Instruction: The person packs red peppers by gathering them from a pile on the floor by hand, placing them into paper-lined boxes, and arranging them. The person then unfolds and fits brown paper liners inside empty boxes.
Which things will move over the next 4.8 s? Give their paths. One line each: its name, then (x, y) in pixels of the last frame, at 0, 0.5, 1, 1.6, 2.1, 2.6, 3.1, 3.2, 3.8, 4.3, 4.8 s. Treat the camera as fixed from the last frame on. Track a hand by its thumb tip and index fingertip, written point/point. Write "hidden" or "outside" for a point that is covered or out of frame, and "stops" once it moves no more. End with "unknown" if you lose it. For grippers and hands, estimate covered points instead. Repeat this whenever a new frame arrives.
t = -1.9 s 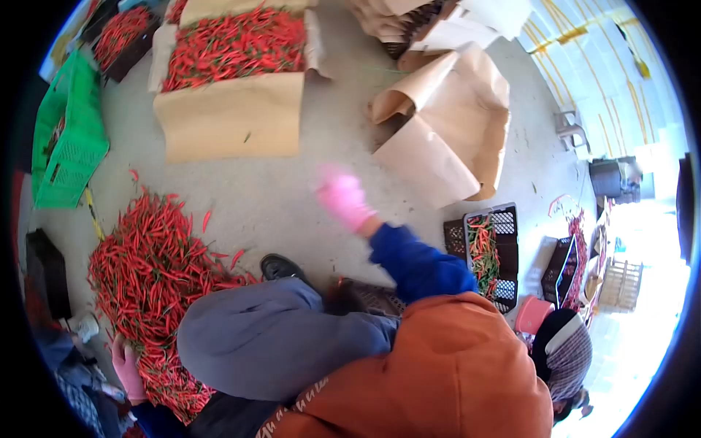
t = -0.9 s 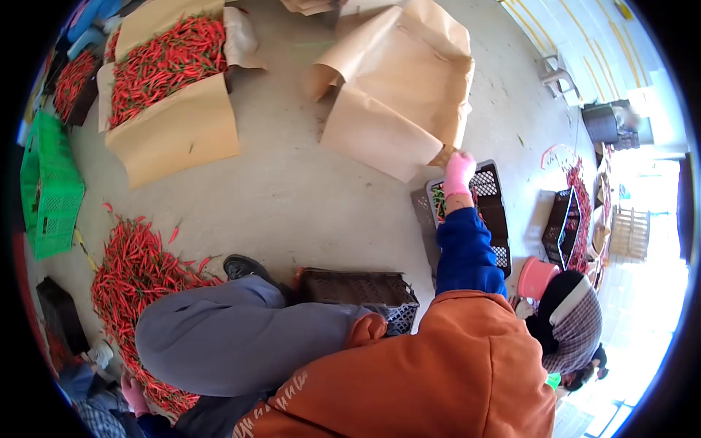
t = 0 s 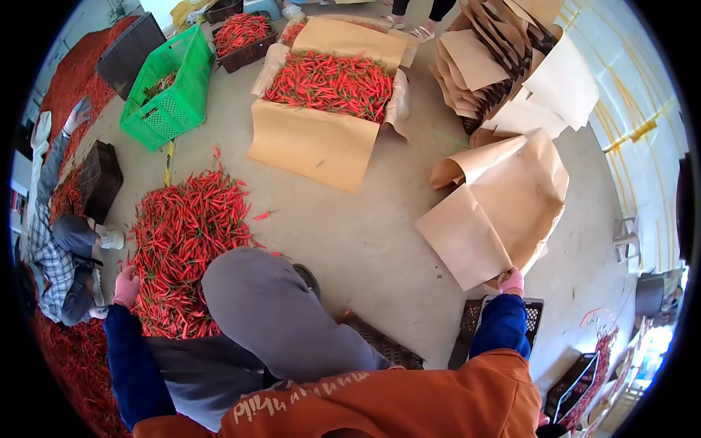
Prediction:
empty crate lined with brown paper: (506, 204) (506, 201) (508, 197) (506, 201) (505, 210) (506, 205) (509, 211) (505, 214) (492, 210) (497, 206) (486, 192)
left hand: (136, 277)/(135, 268) (133, 277)/(132, 268) (132, 277)/(131, 268) (130, 279)/(132, 271) (127, 272)/(129, 265) (128, 272)/(131, 265) (129, 261)/(130, 251) (131, 251)/(133, 240) (144, 236)/(147, 224) (150, 231)/(152, 221) (408, 268)/(427, 254)
right hand: (513, 266)/(512, 266) (501, 263)/(504, 260) (513, 253)/(513, 250) (518, 253)/(514, 251) (516, 269)/(512, 269) (525, 261)/(523, 262) (533, 270)/(530, 268) (527, 276)/(527, 272) (504, 263)/(505, 266) (522, 244)/(520, 244) (505, 235)/(500, 235)

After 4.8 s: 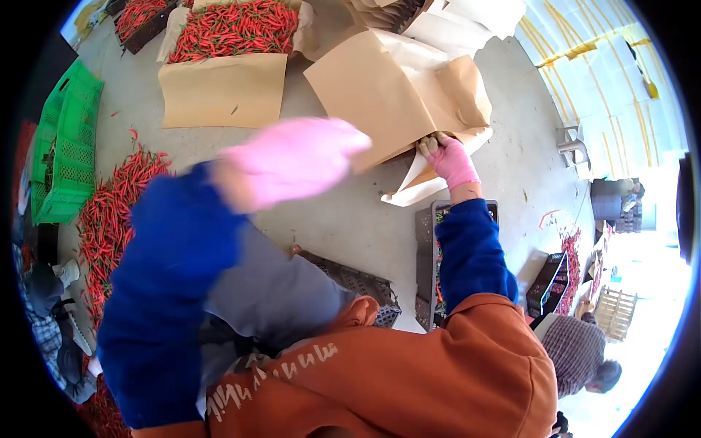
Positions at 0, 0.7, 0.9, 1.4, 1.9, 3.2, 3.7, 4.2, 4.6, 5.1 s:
empty crate lined with brown paper: (411, 96) (405, 98) (405, 97) (402, 92) (404, 102) (212, 105) (162, 107) (190, 109) (181, 128) (190, 145)
empty crate lined with brown paper: hidden hidden hidden (412, 177) (417, 117) stops
left hand: (331, 163)/(351, 147) (386, 173)/(390, 163) (376, 176)/(389, 157) (364, 180)/(369, 168) (281, 57)/(299, 41) (95, 210)/(94, 182) (112, 173)/(120, 168) (176, 170)/(175, 170) (184, 205)/(184, 202) (196, 214)/(195, 214)
right hand: (439, 133)/(434, 133) (409, 136)/(405, 136) (410, 133)/(406, 134) (434, 115)/(428, 117) (436, 139)/(431, 137) (320, 142)/(318, 141) (276, 84)/(270, 71) (294, 83)/(286, 75) (273, 77)/(265, 74) (286, 84)/(281, 81)

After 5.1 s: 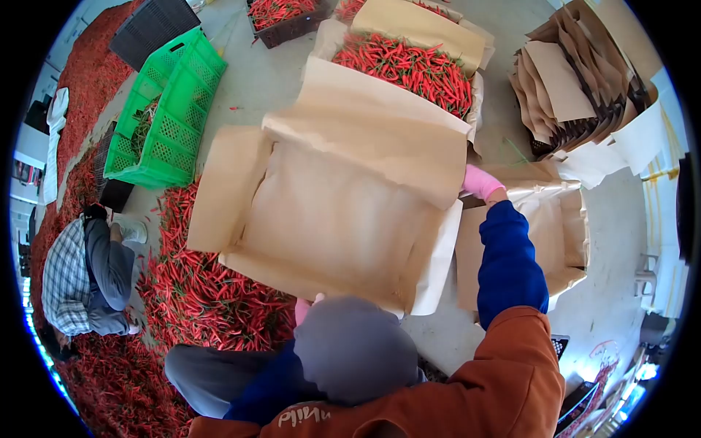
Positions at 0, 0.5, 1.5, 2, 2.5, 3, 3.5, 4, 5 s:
empty crate lined with brown paper: (334, 214) (329, 216) (333, 206) (334, 202) (328, 195) (346, 187) (342, 180) (318, 166) (347, 170)
left hand: (323, 295)/(318, 287) (325, 293)/(321, 285) (341, 298)/(343, 288) (350, 290)/(354, 281) (337, 273)/(340, 266) (326, 246)/(327, 243) (312, 234)/(314, 226) (261, 229)/(261, 212) (295, 240)/(297, 225)
right hand: (455, 184)/(449, 175) (352, 148)/(364, 152) (388, 112)/(386, 111) (392, 92)/(392, 92) (391, 88)/(394, 88) (423, 133)/(437, 121) (431, 215)/(429, 218) (440, 160)/(443, 154) (472, 89)/(473, 86)

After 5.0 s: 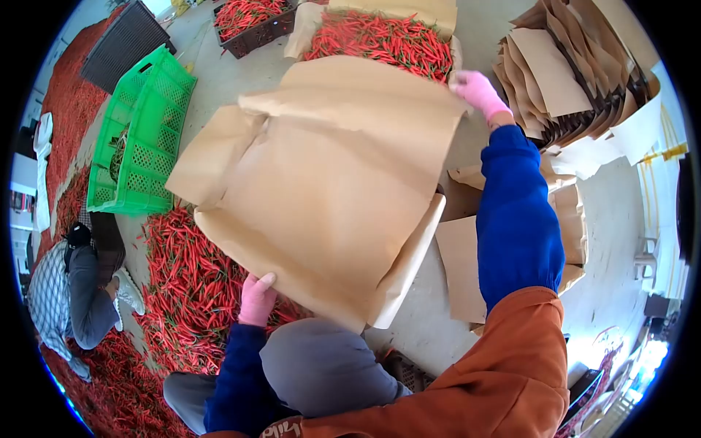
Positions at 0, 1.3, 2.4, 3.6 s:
empty crate lined with brown paper: (320, 192) (316, 207) (316, 195) (316, 195)
left hand: (270, 276)/(272, 258) (293, 277)/(293, 262) (149, 324)/(147, 324) (179, 330)/(170, 321)
right hand: (453, 89)/(455, 85) (337, 116)/(351, 124) (222, 285)/(238, 270) (201, 300)/(204, 309)

